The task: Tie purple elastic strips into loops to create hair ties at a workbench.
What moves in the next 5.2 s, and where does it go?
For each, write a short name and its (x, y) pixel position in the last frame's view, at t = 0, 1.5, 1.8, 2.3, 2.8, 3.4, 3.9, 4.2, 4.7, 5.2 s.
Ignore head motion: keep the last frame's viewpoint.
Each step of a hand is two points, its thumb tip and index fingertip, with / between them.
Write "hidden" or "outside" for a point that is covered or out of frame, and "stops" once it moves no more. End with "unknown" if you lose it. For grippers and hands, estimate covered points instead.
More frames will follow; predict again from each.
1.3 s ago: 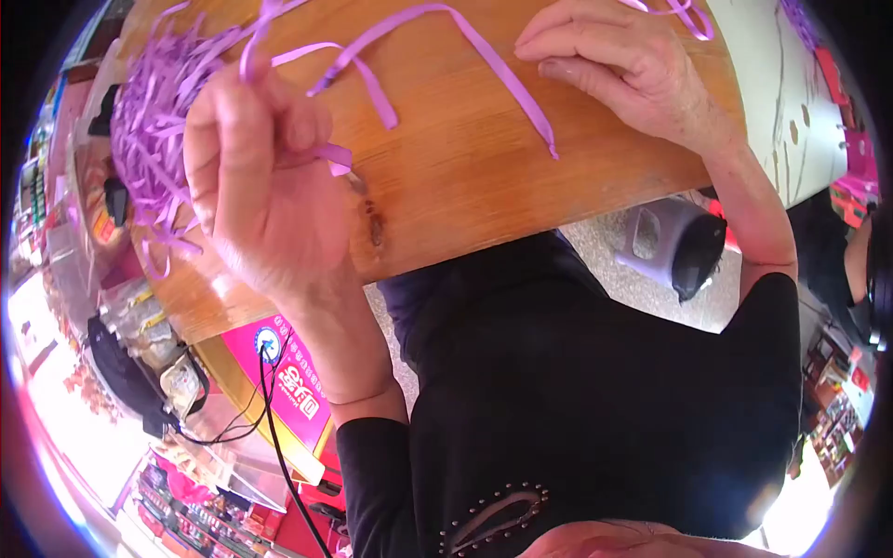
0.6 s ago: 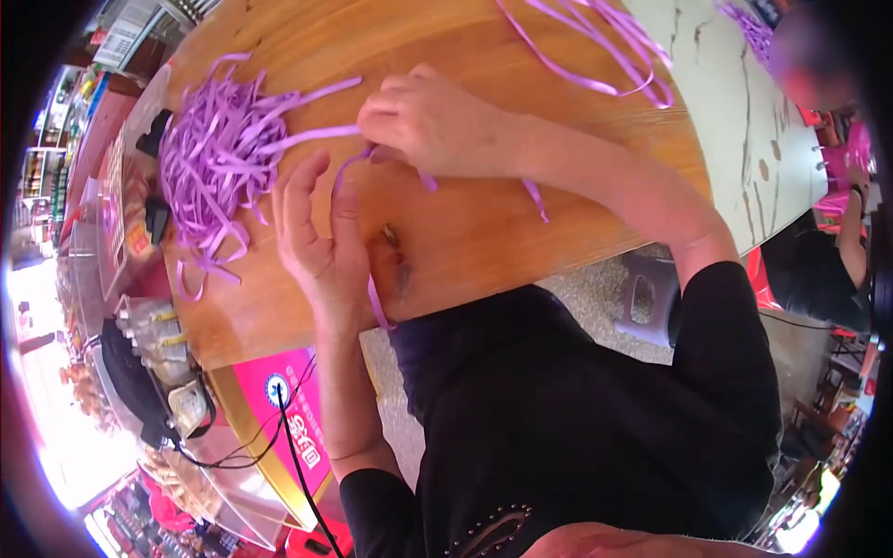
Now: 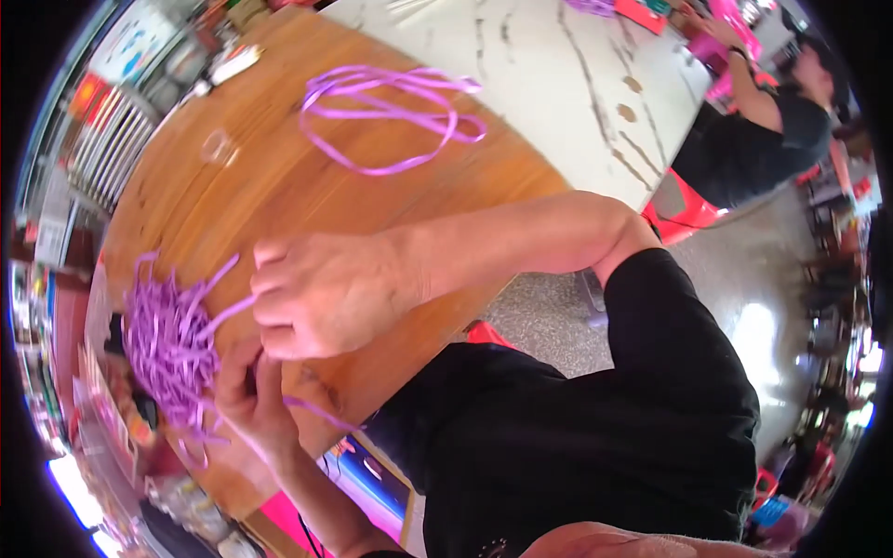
purple elastic strip: (304, 405) (337, 361) (325, 368) (295, 396) (293, 358) (314, 326) (349, 328) (347, 332) (331, 316) (329, 316)
left hand: (270, 349)/(267, 343) (204, 461)/(203, 453) (183, 464)/(180, 450) (144, 460)/(145, 441) (245, 367)/(235, 351) (295, 338)/(274, 322) (300, 325)/(296, 309) (306, 325)/(299, 312) (302, 316)/(292, 304) (300, 316)/(295, 307)
right hand: (302, 337)/(298, 326) (507, 132)/(501, 126) (399, 230)/(385, 216) (401, 178)/(390, 170) (344, 261)/(318, 261) (321, 306)/(283, 299) (324, 308)/(298, 302) (328, 306)/(307, 303) (334, 300)/(291, 286) (327, 279)/(300, 279)

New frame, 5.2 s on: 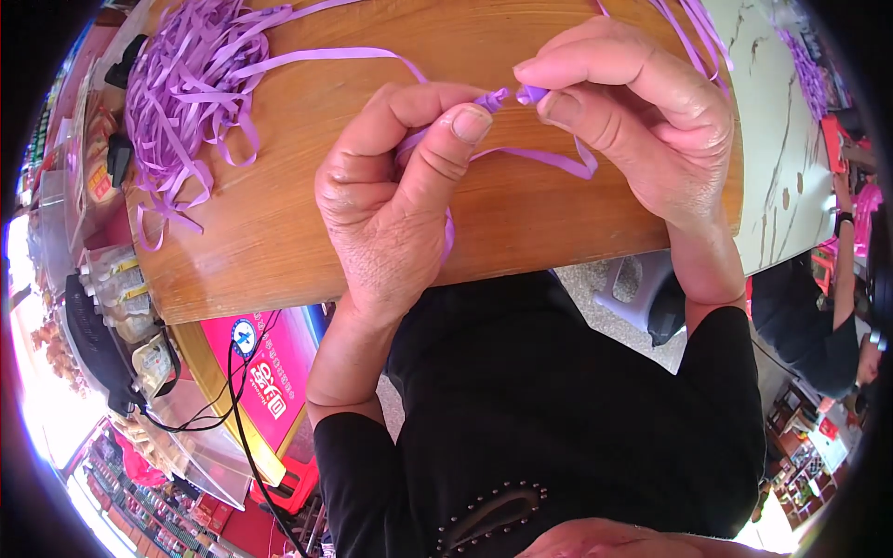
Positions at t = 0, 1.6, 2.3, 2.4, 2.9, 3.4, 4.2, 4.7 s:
purple elastic strip: (527, 153) (533, 141) (516, 131) (520, 130) (515, 131) (518, 141) (515, 124) (521, 140)
left hand: (474, 121)/(474, 103) (497, 126)/(493, 109) (491, 141)/(486, 131) (493, 140)/(491, 131) (492, 138)/(494, 127) (497, 115)/(503, 111) (498, 139)/(499, 112) (508, 152)/(496, 125)
right hand: (555, 104)/(530, 73) (557, 116)/(541, 91) (540, 129)/(528, 91) (547, 131)/(531, 87) (534, 137)/(518, 99) (537, 121)/(519, 91) (543, 124)/(529, 103) (542, 135)/(535, 119)

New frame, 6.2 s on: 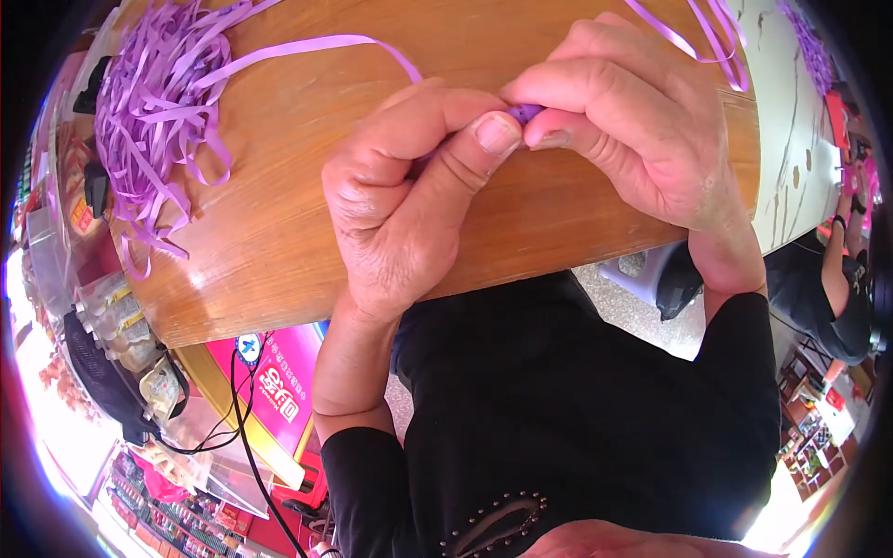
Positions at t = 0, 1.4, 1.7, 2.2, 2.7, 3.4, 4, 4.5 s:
purple elastic strip: (525, 113) (524, 172) (538, 156) (731, 35) outside hidden hidden hidden
purple elastic strip: (324, 42) (324, 42) (324, 42) (324, 42) (295, 20) (255, 58) (347, 107) (477, 52)
left hand: (505, 127)/(507, 117) (518, 123)/(493, 106) (516, 120)/(494, 88) (491, 138)/(483, 81) (462, 82)/(464, 44) (371, 104)/(293, 41) (632, 126)/(632, 114) (380, 35)/outside
right hand: (567, 148)/(560, 79) (555, 39)/(531, 114) (564, 44)/(549, 89) unknown

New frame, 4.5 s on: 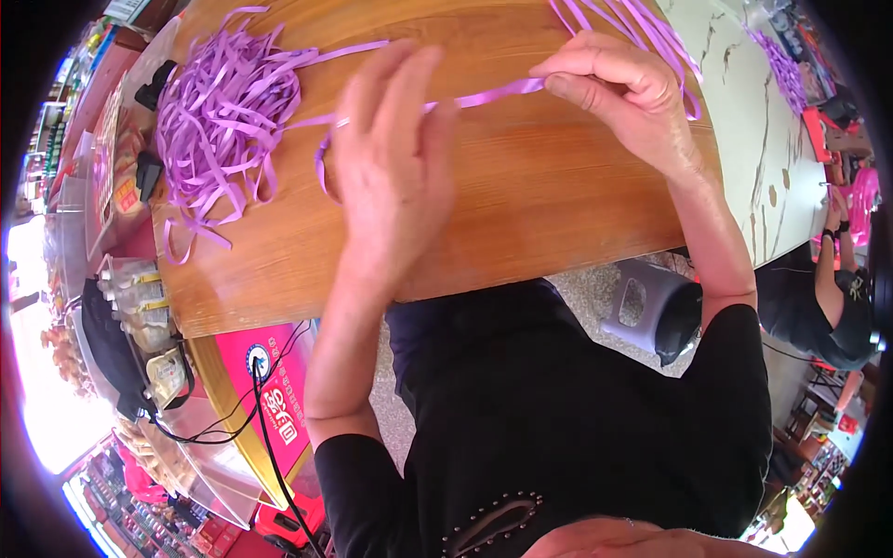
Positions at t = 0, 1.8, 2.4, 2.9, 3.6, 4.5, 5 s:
purple elastic strip: (467, 100) (464, 62) (471, 75) (467, 69) (481, 83) (473, 70) (473, 75)
left hand: (414, 91)/(415, 59) (472, 87)/(467, 77) (478, 90)/(479, 84) (465, 89)/(469, 82) (467, 94)/(472, 78) (459, 80)/(462, 75) (461, 84)/(462, 75)
right hand: (553, 89)/(539, 73) (499, 83)/(470, 56) (500, 92)/(490, 73) (516, 87)/(505, 68) (505, 111)/(502, 99) (504, 101)/(494, 85) (499, 106)/(488, 98)

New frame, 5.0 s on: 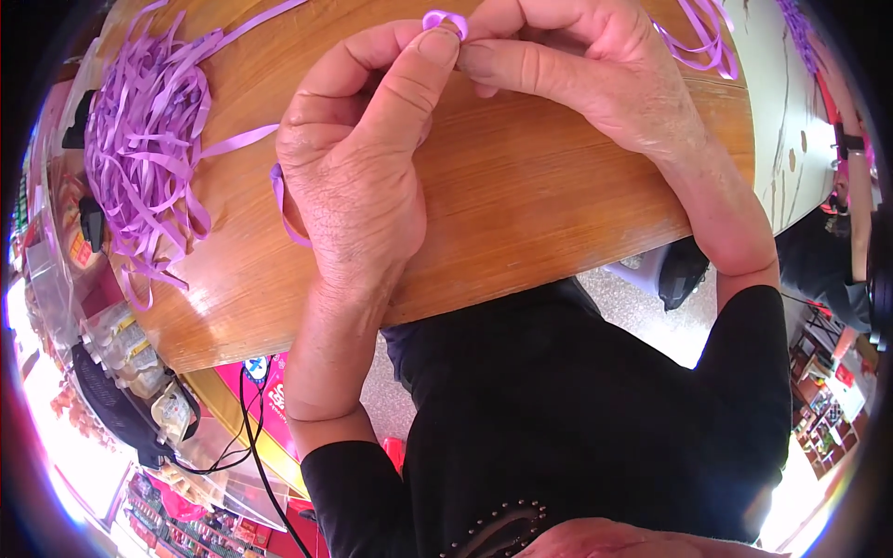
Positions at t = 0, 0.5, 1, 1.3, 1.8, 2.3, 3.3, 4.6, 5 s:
purple elastic strip: (445, 22) (474, 9) (391, 93) (450, 35) (459, 44) (494, 36) (458, 25) (461, 41) (479, 30)
left hand: (423, 35)/(425, 19) (431, 41)/(424, 24) (422, 72)/(421, 69) (400, 47)/(394, 44) (423, 51)/(413, 48) (444, 55)/(437, 39) (476, 54)/(472, 39) (449, 49)/(442, 35) (451, 54)/(443, 39)
right hand: (495, 71)/(473, 55) outside (499, 71)/(465, 12) (523, 44)/(495, 6) (513, 61)/(477, 20) (593, 51)/(552, 48) (519, 36)/outside (522, 48)/outside (527, 40)/(521, 34)

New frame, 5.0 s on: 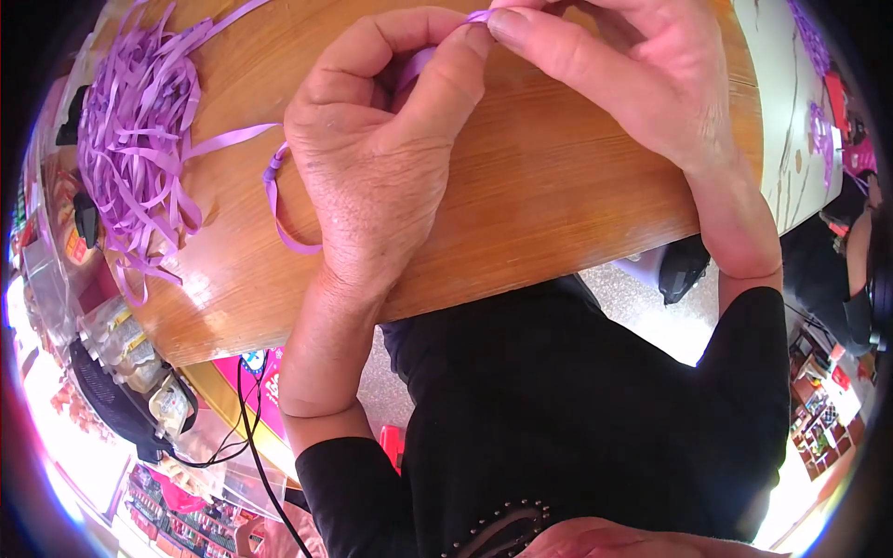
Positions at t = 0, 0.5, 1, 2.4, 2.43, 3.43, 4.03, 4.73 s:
purple elastic strip: (479, 17) (477, 29) (476, 11) (486, 35) (496, 33) (507, 47) (491, 31) (486, 37)
left hand: (448, 43)/(440, 26) (446, 50)/(440, 26) (443, 32)/(464, 16) (458, 48)/(470, 27) (460, 45)/(469, 26) (479, 52)/(487, 33) (465, 65)/(466, 30) (436, 65)/(440, 39)
right hand: (531, 28)/(524, 21) (529, 35)/(513, 45) (530, 38)/(515, 16) (553, 33)/outside (563, 31)/outside (582, 43)/(559, 1) (568, 21)/outside (584, 29)/(580, 9)

